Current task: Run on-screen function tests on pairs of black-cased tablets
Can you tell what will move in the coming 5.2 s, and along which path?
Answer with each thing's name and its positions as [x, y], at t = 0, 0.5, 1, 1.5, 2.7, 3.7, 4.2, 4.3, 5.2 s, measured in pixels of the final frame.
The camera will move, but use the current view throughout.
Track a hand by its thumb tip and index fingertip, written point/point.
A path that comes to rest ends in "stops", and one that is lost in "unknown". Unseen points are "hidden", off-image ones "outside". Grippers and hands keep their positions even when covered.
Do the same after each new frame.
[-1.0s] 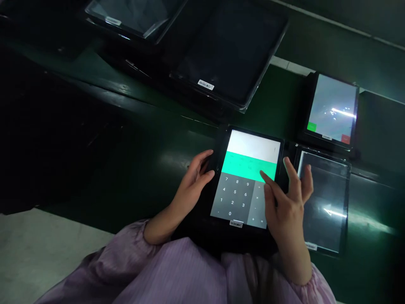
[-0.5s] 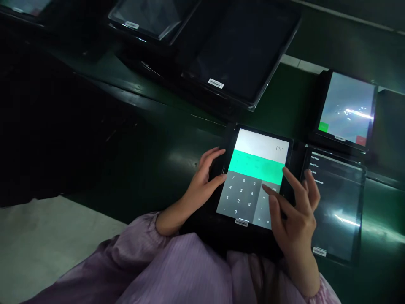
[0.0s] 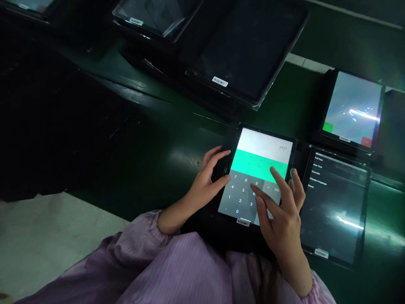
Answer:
left hand: [228, 175]/[230, 154] [229, 174]/[229, 153] [231, 173]/[230, 152] [229, 171]/[229, 153] [237, 145]/[234, 131] [232, 141]/[235, 128] [230, 144]/[236, 128] [229, 144]/[235, 128] [237, 137]/[235, 125]
right hand: [258, 197]/[251, 186] [251, 195]/[247, 181] [287, 189]/[282, 178] [281, 186]/[276, 174] [388, 223]/[383, 196] [329, 224]/[317, 211] [349, 223]/[352, 217] [361, 225]/[365, 217] [357, 197]/[352, 179]

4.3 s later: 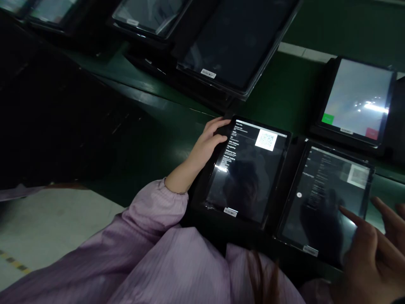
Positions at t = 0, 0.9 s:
left hand: [222, 138]/[229, 122] [231, 131]/[230, 119]
right hand: [356, 220]/[358, 211] [355, 191]/[350, 172]

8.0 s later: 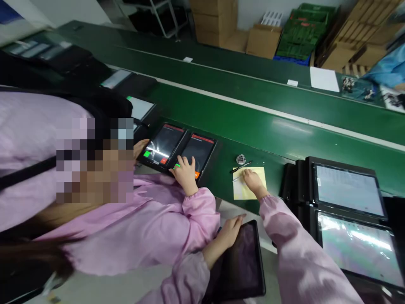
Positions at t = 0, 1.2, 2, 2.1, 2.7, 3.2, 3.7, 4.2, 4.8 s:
black tablet with dark screen: [242, 260] [241, 242] [243, 244] stops
translucent white pen: [242, 176] [257, 184] [257, 185] [256, 185] [256, 185] stops
left hand: [242, 215]/[247, 215] [237, 207]/[241, 198] stops
right hand: [238, 177]/[241, 174] [242, 180]/[246, 187] stops

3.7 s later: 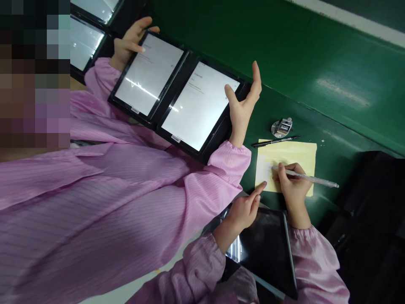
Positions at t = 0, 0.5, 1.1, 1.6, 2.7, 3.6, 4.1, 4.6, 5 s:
black tablet with dark screen: [261, 252] [261, 251] [262, 251] [262, 249] [261, 247] [257, 247] [257, 244] [252, 241] [251, 241]
translucent white pen: [306, 177] [305, 178] [309, 179] [308, 179] [310, 178] [307, 175] [319, 184] stops
left hand: [258, 197]/[265, 183] [258, 196]/[265, 184] [258, 196]/[266, 183] [260, 196]/[266, 183] [258, 194]/[266, 181] [250, 83]/[252, 73] [243, 84]/[260, 83] [250, 92]/[265, 87] [251, 89]/[265, 87]
right hand: [278, 162]/[282, 174] [278, 163]/[282, 175] [280, 164]/[283, 175] [282, 164]/[285, 175] [283, 162]/[286, 174] [280, 161]/[283, 174] [292, 174]/[289, 168] [275, 167]/[271, 165] [274, 167]/[273, 162]

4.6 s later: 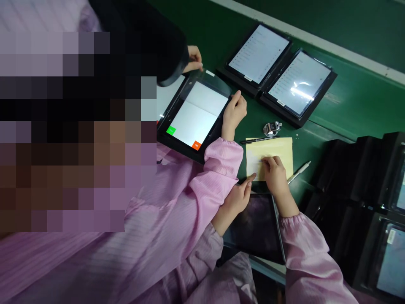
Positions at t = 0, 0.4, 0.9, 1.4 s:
small white sticker: [261, 160] [261, 160] [260, 164] [388, 287]
left hand: [236, 100]/[249, 95] [237, 98]/[249, 96] [238, 88]/[243, 91] unknown
right hand: [263, 162]/[260, 161] [263, 163]/[262, 159] [261, 163]/[265, 164] [381, 292]/[373, 279]

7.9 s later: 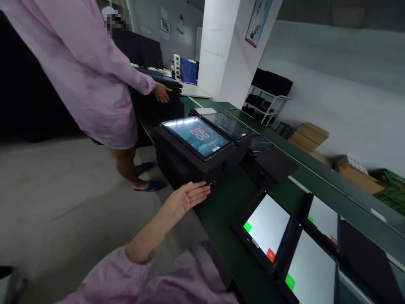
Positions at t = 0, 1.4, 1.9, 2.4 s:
black tray holding two tablets: [212, 133] [300, 293] [295, 253] [294, 249]

